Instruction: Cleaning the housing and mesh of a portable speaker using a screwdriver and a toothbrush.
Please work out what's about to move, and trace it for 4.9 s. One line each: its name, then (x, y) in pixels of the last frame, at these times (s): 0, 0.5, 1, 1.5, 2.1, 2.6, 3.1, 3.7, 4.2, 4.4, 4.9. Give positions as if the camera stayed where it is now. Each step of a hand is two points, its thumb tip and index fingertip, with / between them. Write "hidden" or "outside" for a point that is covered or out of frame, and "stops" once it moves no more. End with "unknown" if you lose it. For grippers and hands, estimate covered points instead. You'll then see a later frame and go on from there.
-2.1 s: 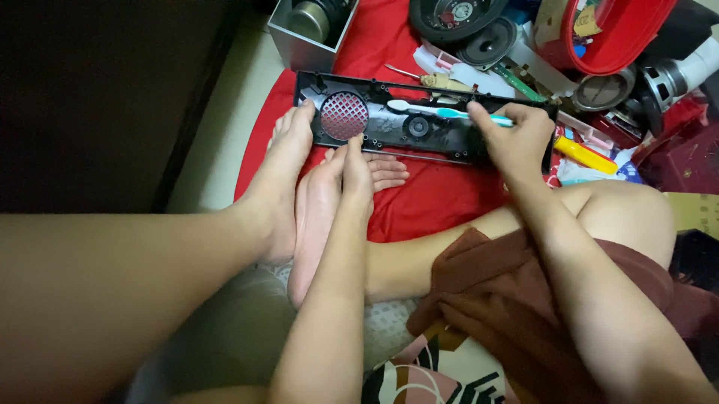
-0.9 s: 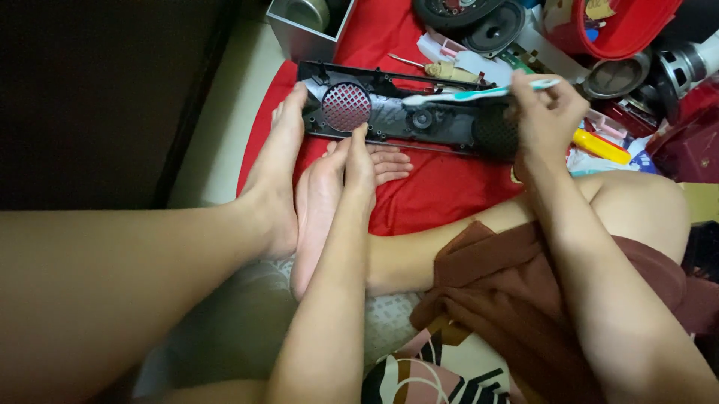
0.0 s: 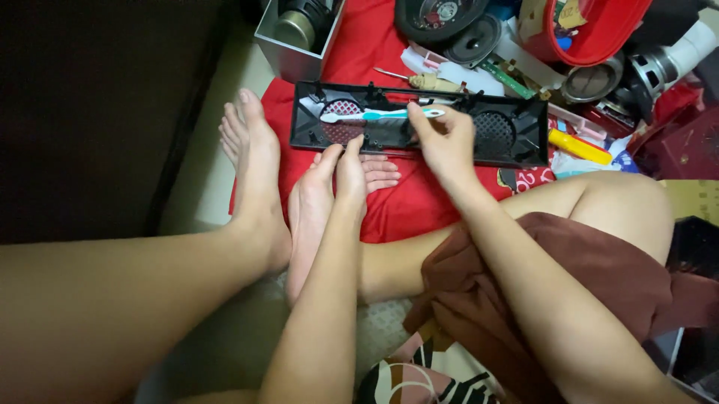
white and teal toothbrush: (382, 116) (391, 111) (381, 128) (362, 106) (368, 110) (368, 112) (374, 113) (400, 102) (413, 103) (439, 99) (440, 111)
left hand: (360, 136)/(384, 157) (372, 126)/(392, 155) (371, 130)/(391, 156) (368, 127)/(389, 152) stops
right hand: (409, 108)/(409, 116) (418, 112)/(419, 111) (410, 119)/(402, 135) (388, 106)/(386, 118) (395, 109)/(396, 122) (392, 112)/(402, 136) (404, 116)/(413, 137) (430, 94)/(431, 93) (432, 94)/(436, 99) (465, 83)/(464, 96) (440, 99)/(442, 107)

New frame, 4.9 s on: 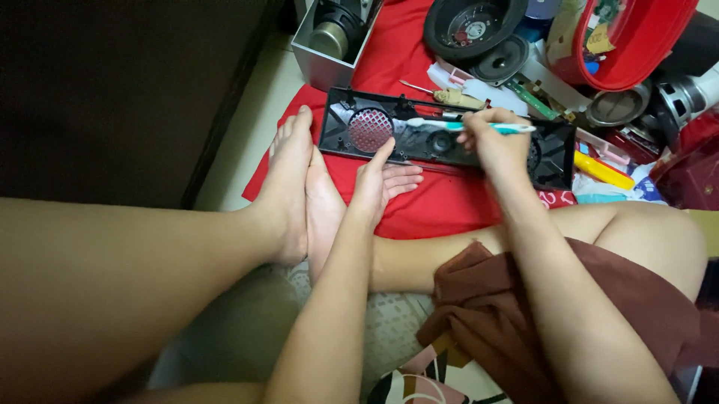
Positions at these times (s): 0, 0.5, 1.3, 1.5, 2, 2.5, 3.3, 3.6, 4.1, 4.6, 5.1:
white and teal toothbrush: (466, 127) (473, 130) (456, 142) (478, 132) (440, 138) (449, 141) (493, 119) (507, 127) (492, 129) (482, 137) (497, 132)
right hand: (466, 115)/(468, 123) (474, 120)/(471, 125) (448, 136)/(448, 139) (479, 125)/(474, 128) (435, 131)/(436, 134) (442, 132)/(443, 136) (487, 99)/(486, 119) (507, 106)/(508, 125) (490, 104)/(485, 125) (478, 115)/(477, 135) (498, 110)/(492, 130)

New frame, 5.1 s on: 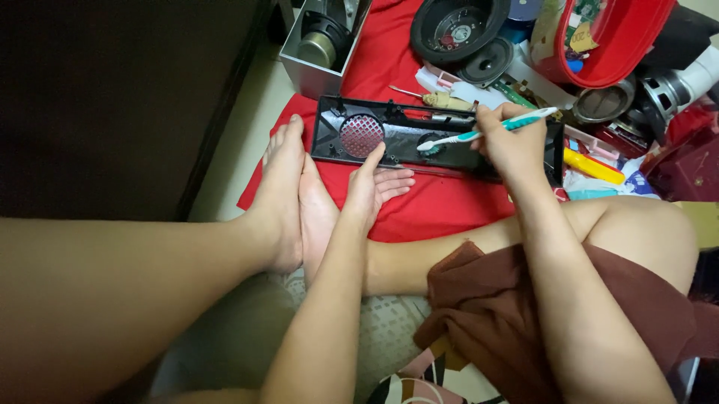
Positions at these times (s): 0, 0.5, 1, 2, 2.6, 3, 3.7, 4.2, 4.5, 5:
white and teal toothbrush: (484, 131) (480, 134) (462, 137) (422, 153) (417, 163) (414, 147) (422, 141) (411, 152) stops
right hand: (485, 110)/(480, 130) (478, 112)/(472, 126) (455, 114)/(449, 129) (426, 148)/(420, 146) (423, 161)/(421, 162) (420, 147)/(417, 145) (429, 139)/(428, 135) (421, 146)/(420, 145) stops

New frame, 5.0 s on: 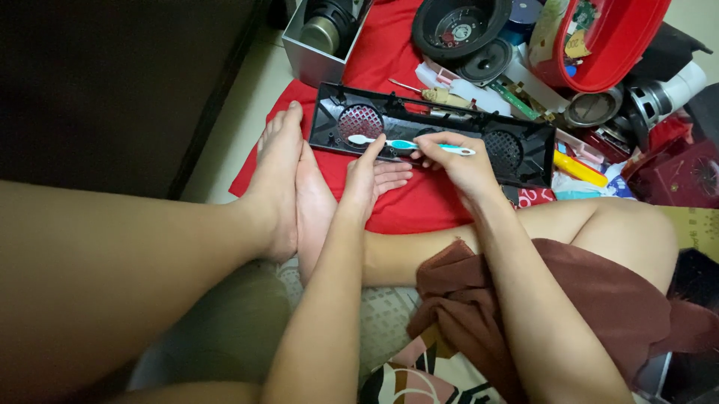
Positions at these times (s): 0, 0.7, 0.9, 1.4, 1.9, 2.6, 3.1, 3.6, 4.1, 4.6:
white and teal toothbrush: (411, 145) (423, 135) (412, 146) (406, 143) (421, 136) (411, 144) (416, 137) (416, 136) (410, 143) (411, 143)
right hand: (419, 143)/(418, 141) (434, 131)/(431, 130) (421, 141)/(419, 142) (413, 142)/(412, 139) (428, 135)/(426, 133) (418, 141)/(416, 142) (426, 135)/(423, 134) (426, 132)/(423, 131) (420, 139)/(419, 139) (419, 141)/(420, 141)

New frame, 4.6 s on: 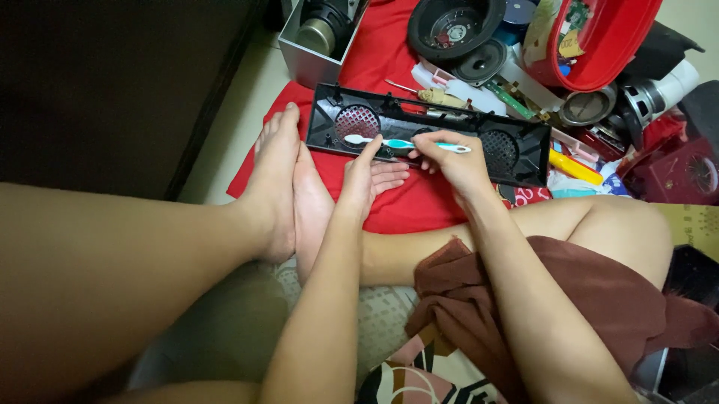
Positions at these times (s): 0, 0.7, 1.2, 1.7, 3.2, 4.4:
white and teal toothbrush: (408, 144) (401, 114) (413, 126) (421, 132) (423, 128) (415, 129)
right hand: (416, 141)/(416, 142) (411, 109)/(412, 109) (422, 118)/(426, 119) (428, 128)/(431, 128) (431, 123)/(432, 121) (421, 127)/(424, 125)

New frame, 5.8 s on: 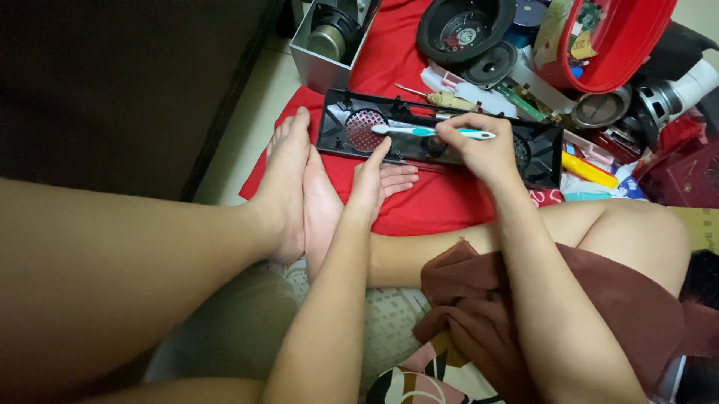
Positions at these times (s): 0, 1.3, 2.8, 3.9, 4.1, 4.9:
white and teal toothbrush: (433, 131) (439, 134) (379, 127) (439, 139) (429, 149) (441, 138)
right hand: (438, 130)/(441, 127) (436, 112)/(440, 134) (382, 122)/(382, 124) (452, 121)/(447, 137) (437, 132)/(438, 145) (453, 121)/(449, 132)

